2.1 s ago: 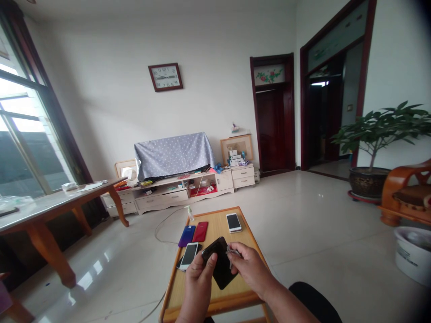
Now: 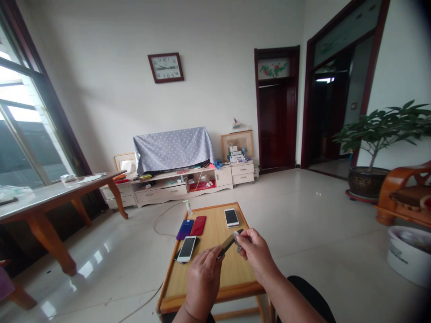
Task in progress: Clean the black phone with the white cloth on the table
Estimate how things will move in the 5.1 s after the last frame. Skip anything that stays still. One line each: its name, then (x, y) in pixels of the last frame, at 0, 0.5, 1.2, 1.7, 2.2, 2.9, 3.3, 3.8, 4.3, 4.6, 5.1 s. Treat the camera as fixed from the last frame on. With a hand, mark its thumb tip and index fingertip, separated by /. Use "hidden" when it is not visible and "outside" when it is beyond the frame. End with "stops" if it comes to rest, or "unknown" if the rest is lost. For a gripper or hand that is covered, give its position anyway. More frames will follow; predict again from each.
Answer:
black phone: (228, 244) (229, 244) (231, 243) (229, 251) (225, 254) (225, 239) (223, 266) (221, 249) (222, 251) (220, 255) (209, 253)
small white cloth: (238, 241) (244, 238) (227, 260) (235, 258) (233, 258) (237, 248) (238, 262) (229, 239) (230, 239) (225, 243) (225, 263)
left hand: (220, 259)/(223, 248) (220, 260)/(224, 249) (221, 260)/(227, 253) (222, 262)/(225, 252) (223, 261)/(226, 252) (215, 247)/(215, 246) (225, 251)/(225, 254) (222, 256)/(223, 251) (222, 259)/(224, 252) (222, 260)/(223, 254) (201, 243)/(201, 248)
right hand: (235, 236)/(239, 242) (241, 229)/(245, 237) (227, 247)/(232, 253) (234, 241)/(238, 247) (231, 243)/(236, 250) (241, 234)/(242, 241) (235, 247)/(237, 252) (236, 235)/(235, 236) (233, 239)/(233, 243) (230, 242)/(230, 245) (227, 255)/(230, 264)

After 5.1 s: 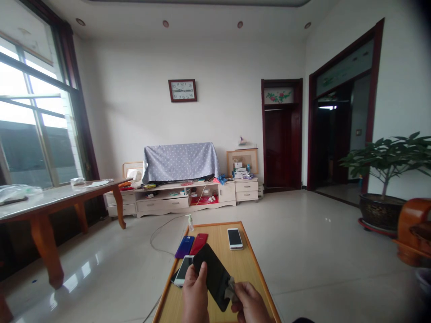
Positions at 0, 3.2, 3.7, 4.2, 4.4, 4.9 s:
black phone: (215, 275) (216, 256) (216, 256) (216, 256) (217, 263) (216, 267)
small white cloth: (230, 290) hidden hidden (233, 268) (238, 269) (226, 260)

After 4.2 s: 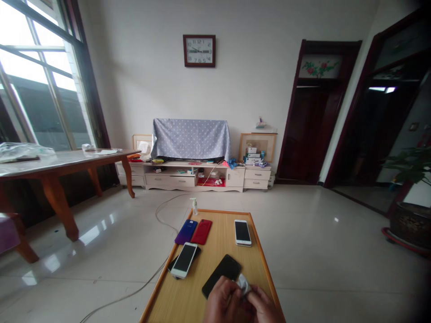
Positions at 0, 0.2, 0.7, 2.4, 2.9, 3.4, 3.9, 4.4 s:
small white cloth: (243, 284) (249, 286) (235, 271) hidden hidden (220, 270) (227, 261) (229, 261)
left hand: (240, 292)/(241, 301) (225, 294)/(219, 273) (218, 302)/(214, 273) unknown
right hand: (244, 287)/(244, 291) (252, 285)/(252, 288) (236, 273)/(235, 273) unknown

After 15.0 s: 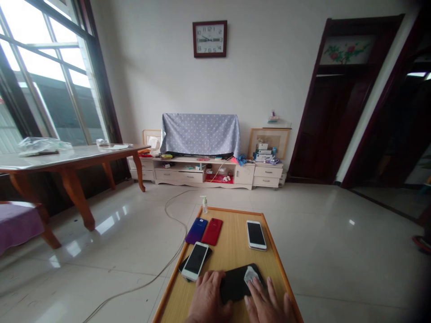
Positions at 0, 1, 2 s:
small white cloth: (251, 275) (255, 271) (230, 276)
right hand: (247, 299)/(246, 283) (252, 294)/(251, 276) (228, 295)/(225, 280)

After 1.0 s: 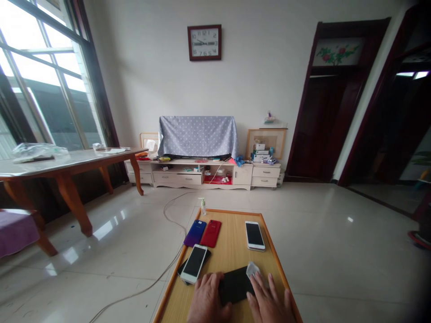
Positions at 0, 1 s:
small white cloth: (253, 271) (228, 276)
right hand: (250, 293)/(249, 276) (227, 295)/(223, 281)

